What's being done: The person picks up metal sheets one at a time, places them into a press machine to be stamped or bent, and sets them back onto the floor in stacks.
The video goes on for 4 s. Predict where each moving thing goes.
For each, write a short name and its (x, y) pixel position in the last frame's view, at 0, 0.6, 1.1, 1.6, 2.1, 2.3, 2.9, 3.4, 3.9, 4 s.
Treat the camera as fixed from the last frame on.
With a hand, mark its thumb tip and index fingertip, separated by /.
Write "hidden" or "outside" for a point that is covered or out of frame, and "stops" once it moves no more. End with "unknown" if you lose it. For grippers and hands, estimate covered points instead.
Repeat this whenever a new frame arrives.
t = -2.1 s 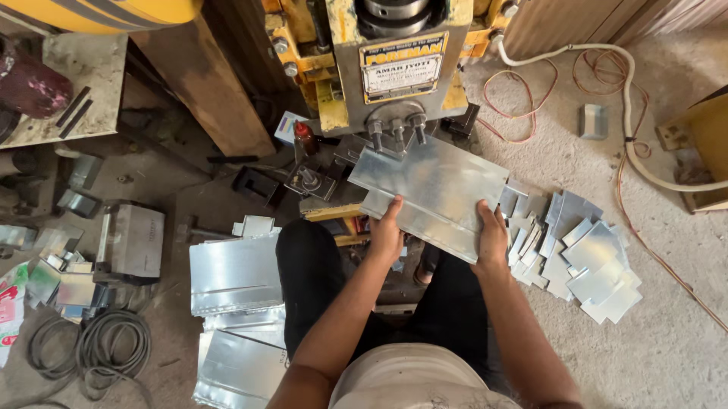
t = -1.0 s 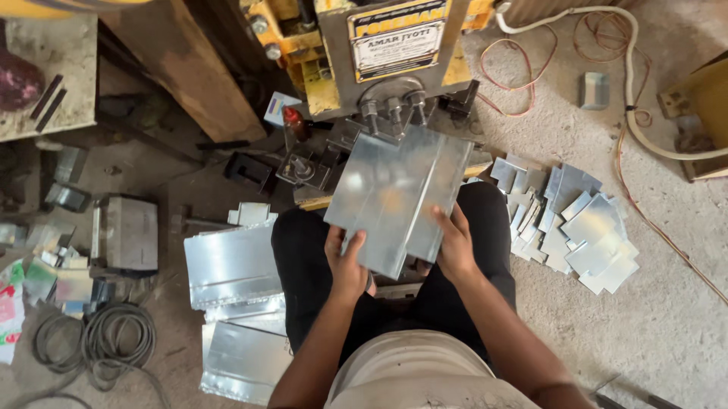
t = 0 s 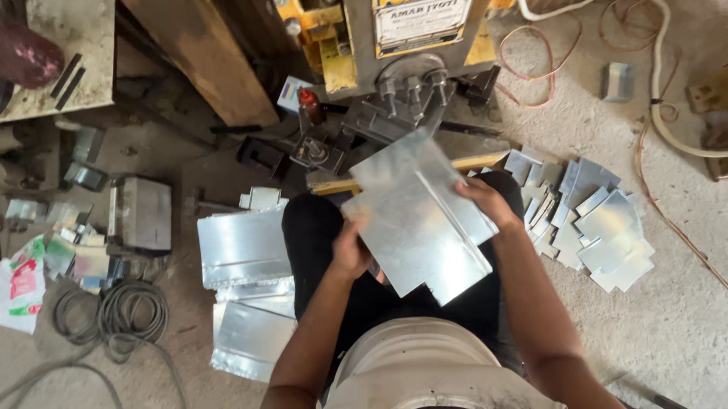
galvanized metal sheet: (421, 218) (432, 176) (434, 161) (537, 198) (601, 221) (620, 228) stops
galvanized metal sheet with black print: (253, 341) (253, 341) (253, 341) (253, 341) (241, 341) (236, 328) (303, 227) (414, 202) (425, 182) (421, 187)
left hand: (362, 216)/(373, 198) (399, 185)/(390, 180) (403, 167)/(397, 160) (260, 261)/(247, 264) (239, 345)/(215, 359) (214, 333)/(219, 344) (258, 254)/(251, 246) (336, 179)/(340, 166) (324, 198)/(330, 192) (327, 197)/(333, 190)
right hand: (464, 177)/(458, 177) (492, 188)/(483, 184) (488, 175)/(480, 167) (477, 161)/(474, 152) (526, 188)/(516, 181) (475, 203)/(465, 199) (436, 233)/(420, 224) (454, 217)/(451, 203) (466, 192)/(461, 182) (464, 191)/(460, 181)

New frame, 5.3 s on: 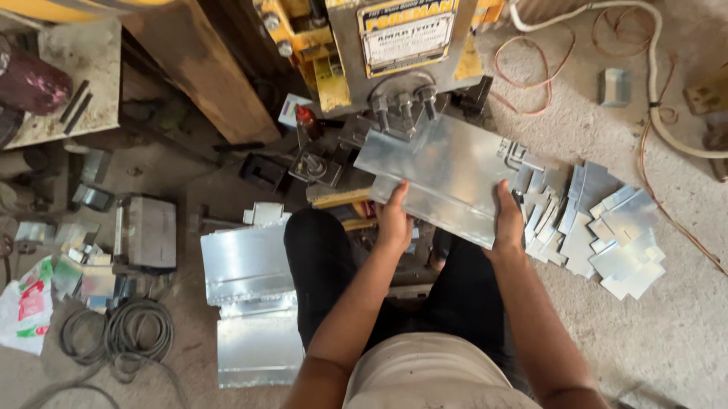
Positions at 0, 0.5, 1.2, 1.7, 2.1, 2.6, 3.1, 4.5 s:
galvanized metal sheet with black print: (441, 180) (437, 179) (401, 213) (411, 185) (414, 184) (422, 203) (427, 173) hidden
left hand: (402, 184)/(393, 175) (400, 187)/(397, 176) (367, 257)/(361, 230) (378, 220)/(372, 200) (373, 219)/(376, 198) (375, 213)/(381, 205) (398, 187)/(388, 177) (253, 363)/(239, 389)
right hand: (501, 181)/(484, 172) (498, 186)/(481, 181) (502, 183)/(451, 178) (438, 196)/(433, 190) (438, 198)/(433, 191) (518, 171)/(466, 168) (488, 184)/(469, 179) (574, 223)/(551, 197)

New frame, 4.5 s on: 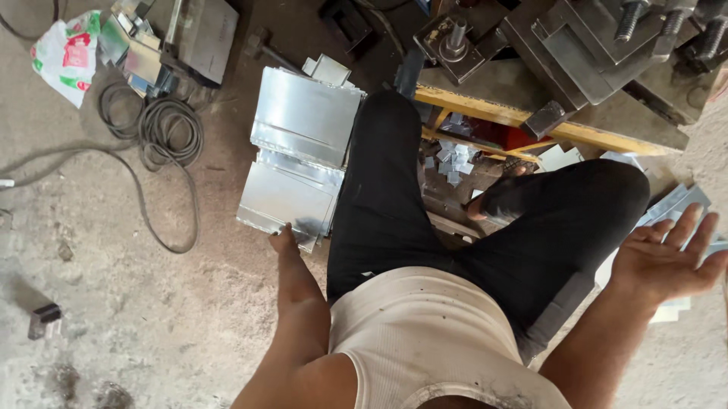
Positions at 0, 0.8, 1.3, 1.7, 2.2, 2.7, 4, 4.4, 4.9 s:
galvanized metal sheet: (284, 204) (226, 159) (563, 177) (625, 174) (633, 139) (633, 197) (621, 141) (571, 194) (678, 177)
left hand: (289, 214)/(268, 229) (225, 195)/(219, 193) (472, 149)/(472, 138) (534, 145)/(533, 102) (470, 133)/(474, 125) (544, 233)/(565, 225) (531, 154)/(508, 127) (482, 187)/(475, 153) (475, 118)/(555, 133)
right hand: outside/(717, 218) (679, 225)/(655, 212) (548, 232)/(543, 204) (580, 208)/(588, 186) (620, 171)/(619, 152) (632, 233)/(610, 197) (644, 172)/outside (592, 270)/(650, 210) (688, 235)/(656, 219)

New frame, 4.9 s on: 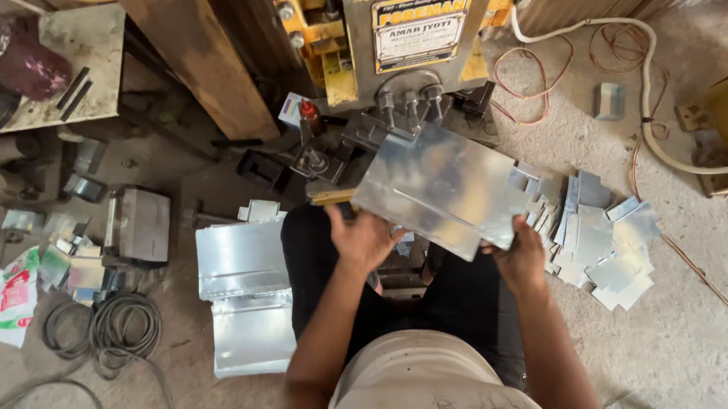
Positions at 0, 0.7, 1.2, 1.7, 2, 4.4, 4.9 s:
galvanized metal sheet: (444, 191) (432, 170) (424, 206) (404, 189) (411, 179) (589, 253) (589, 253)
left hand: (328, 204)/(389, 189) (400, 190)/(398, 177) (377, 211)/(375, 193) (334, 232)/(368, 212) (382, 210)/(382, 200) (279, 308)/(250, 327) (289, 309)/(271, 282)
right hand: (520, 215)/(499, 213) (510, 181)/(491, 177) (530, 173)/(479, 177) (448, 189)/(442, 178) (455, 177)/(450, 167) unknown

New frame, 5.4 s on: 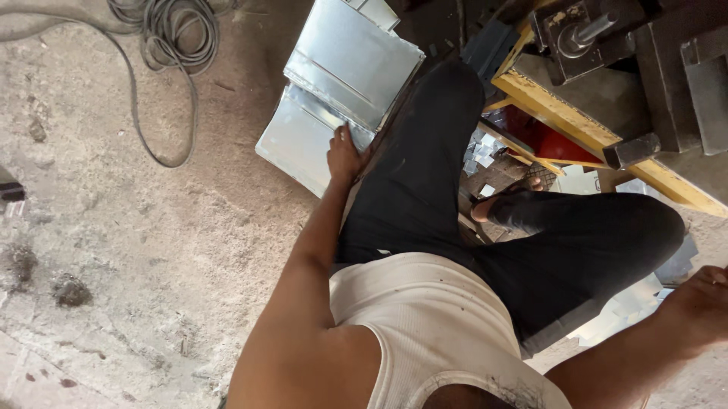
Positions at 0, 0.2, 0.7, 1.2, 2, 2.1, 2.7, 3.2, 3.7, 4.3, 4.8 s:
galvanized metal sheet: (353, 64) (353, 64) (355, 62) (343, 73) (461, 97) (522, 148) (593, 197) (642, 168) (692, 167) (601, 194) (667, 170)
left hand: (369, 145)/(344, 122) (354, 109)/(343, 116) (355, 95)/(327, 108) (344, 97)/(314, 109) (383, 99)/(382, 90) (452, 116)/(460, 102) (562, 141)/(571, 119) (640, 204)/(674, 167) (641, 157)/(663, 122) (560, 163)/(563, 139) (628, 147)/(607, 123)

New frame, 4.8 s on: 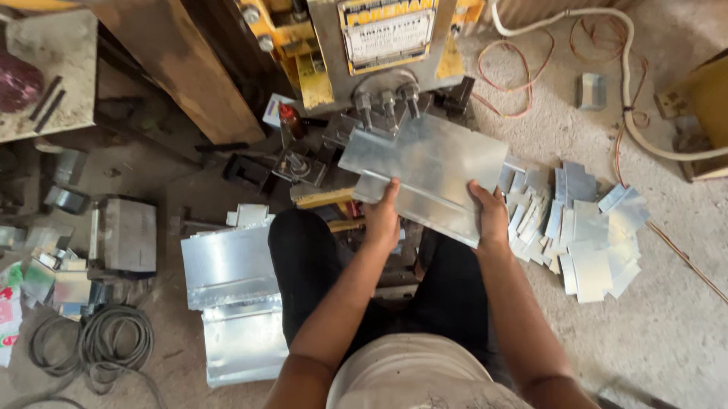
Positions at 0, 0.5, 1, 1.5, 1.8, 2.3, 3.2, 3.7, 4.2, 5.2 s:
galvanized metal sheet: (427, 176) (426, 168) (416, 221) (399, 197) (397, 190) (404, 213) (420, 169) (428, 173) hidden hidden
left hand: (396, 182)/(384, 173) (394, 171)/(384, 162) (308, 235)/(358, 217) (373, 238)/(363, 221) (374, 222)/(368, 209) (307, 220)/(340, 200) (393, 180)/(375, 171) (401, 179)/(395, 169) (243, 262)/(231, 272) (241, 251)/(209, 237)
right hand: (474, 185)/(474, 175) (472, 173)/(471, 162) (465, 199)/(461, 191) (455, 202)/(436, 192) (429, 190)/(422, 186) (441, 203)/(434, 196) (478, 170)/(466, 164) (480, 178)/(472, 167) (584, 213)/(586, 197) (461, 197)/(444, 194)

